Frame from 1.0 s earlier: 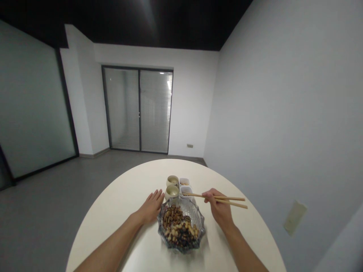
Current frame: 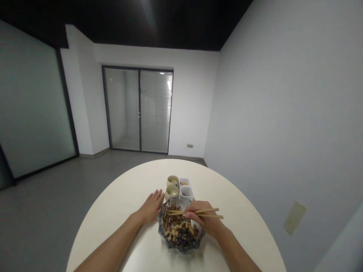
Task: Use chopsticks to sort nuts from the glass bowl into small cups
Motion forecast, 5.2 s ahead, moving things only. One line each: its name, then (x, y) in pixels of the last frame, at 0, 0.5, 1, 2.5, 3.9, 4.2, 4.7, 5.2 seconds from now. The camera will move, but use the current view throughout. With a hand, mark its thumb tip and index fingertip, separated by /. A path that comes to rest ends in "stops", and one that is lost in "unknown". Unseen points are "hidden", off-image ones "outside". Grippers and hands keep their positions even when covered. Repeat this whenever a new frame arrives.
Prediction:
pair of wooden chopsticks: (194, 213) (205, 204) (208, 201) (212, 196) (212, 203) (212, 200) (207, 203) (205, 205)
brown seed: hidden (177, 208) (183, 205) (186, 195) hidden hidden hidden hidden
right hand: (185, 214)/(184, 218) (197, 200)/(196, 210) (201, 194)/(199, 204) (205, 190)/(202, 197) (210, 190)/(206, 205) (208, 191)/(205, 202) (201, 197)/(200, 206) (198, 200)/(201, 212)

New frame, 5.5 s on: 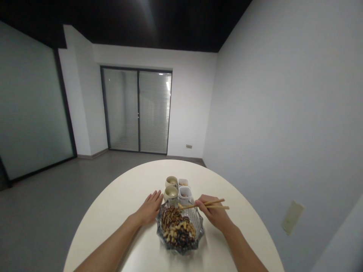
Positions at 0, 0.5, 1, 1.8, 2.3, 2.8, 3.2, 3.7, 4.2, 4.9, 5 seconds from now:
pair of wooden chopsticks: (204, 206) (206, 203) (210, 193) (203, 191) (217, 195) (209, 203) (207, 202) (207, 202) (207, 203) (210, 202) (212, 201)
pale nut: (180, 207) (180, 205) (185, 181) (183, 183) hidden hidden hidden hidden hidden hidden hidden
right hand: (196, 201)/(198, 211) (199, 197)/(200, 209) (205, 187)/(200, 190) (200, 187)/(196, 189) (212, 187)/(206, 192) (208, 191)/(204, 205) (207, 190)/(202, 206) (206, 190)/(202, 205) (203, 192)/(201, 206) (206, 192)/(204, 206) (208, 190)/(205, 204)

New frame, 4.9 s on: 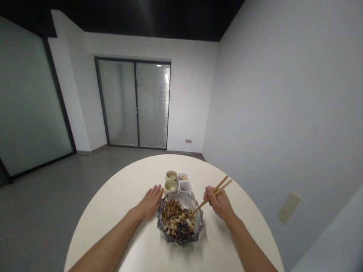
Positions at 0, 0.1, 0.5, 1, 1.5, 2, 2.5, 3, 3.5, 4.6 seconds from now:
pair of wooden chopsticks: (211, 196) (213, 196) (206, 196) (208, 200) (210, 199) (209, 196) (210, 196) (215, 191) (209, 187) (207, 200)
pale nut: (191, 214) (188, 209) (183, 203) (181, 205) (184, 205) (179, 199) (179, 200) (183, 183) (184, 175) hidden
right hand: (206, 187)/(204, 201) (209, 185)/(205, 199) (202, 188)/(199, 198) (204, 191)/(205, 200) (209, 187)/(207, 201) (210, 185)/(205, 197) (212, 184)/(207, 196) (219, 183)/(210, 190) (212, 181)/(205, 186) (212, 185)/(205, 201)

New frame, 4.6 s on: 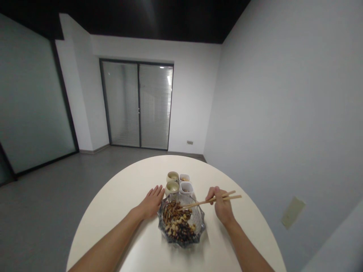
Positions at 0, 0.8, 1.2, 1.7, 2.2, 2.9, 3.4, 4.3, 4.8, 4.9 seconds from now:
pair of wooden chopsticks: (210, 201) (203, 204) (205, 202) (200, 206) (203, 202) (208, 197) (209, 196) (218, 192) stops
brown seed: hidden hidden hidden hidden (174, 210) (180, 199) (181, 199) (187, 188) stops
right hand: (215, 187)/(208, 202) (206, 191)/(200, 205) (209, 190)/(202, 203) (203, 191)/(198, 205) (207, 189)/(200, 202) (211, 186)/(205, 197) (212, 186)/(206, 196) (221, 183)/(212, 190) (218, 183)/(211, 190) (218, 183)/(211, 190)

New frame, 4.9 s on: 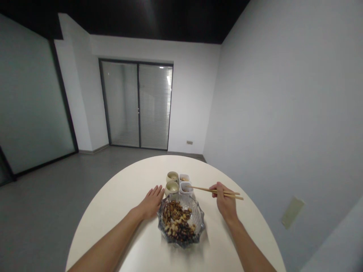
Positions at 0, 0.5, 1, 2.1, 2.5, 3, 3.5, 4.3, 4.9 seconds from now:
pair of wooden chopsticks: (216, 192) (206, 201) (201, 203) (202, 201) (203, 200) (213, 194) (215, 193) (215, 192) (215, 203)
brown seed: hidden hidden hidden (172, 201) (173, 199) (183, 189) (188, 187) (187, 189) hidden
right hand: (217, 182)/(210, 190) (206, 191)/(201, 202) (197, 195)/(200, 207) (200, 193)/(202, 204) (201, 192)/(203, 204) (210, 187)/(210, 197) (211, 184)/(211, 194) (213, 184)/(214, 195) (214, 191)/(214, 206)

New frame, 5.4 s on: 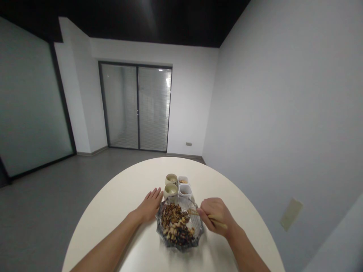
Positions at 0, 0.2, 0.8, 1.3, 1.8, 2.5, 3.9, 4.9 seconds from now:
pair of wooden chopsticks: (206, 218) (206, 219) (204, 210) (204, 209) (203, 210) (213, 199) (212, 200) (208, 204)
brown nut: hidden (188, 212) (179, 204) (178, 199) (177, 198) (184, 183) hidden hidden
right hand: (197, 208)/(204, 220) (196, 210)/(203, 222) (200, 204)/(204, 216) (201, 203)/(203, 216) (200, 205)/(203, 217) (213, 194)/(207, 200) (217, 189)/(210, 200) (212, 188)/(208, 202)

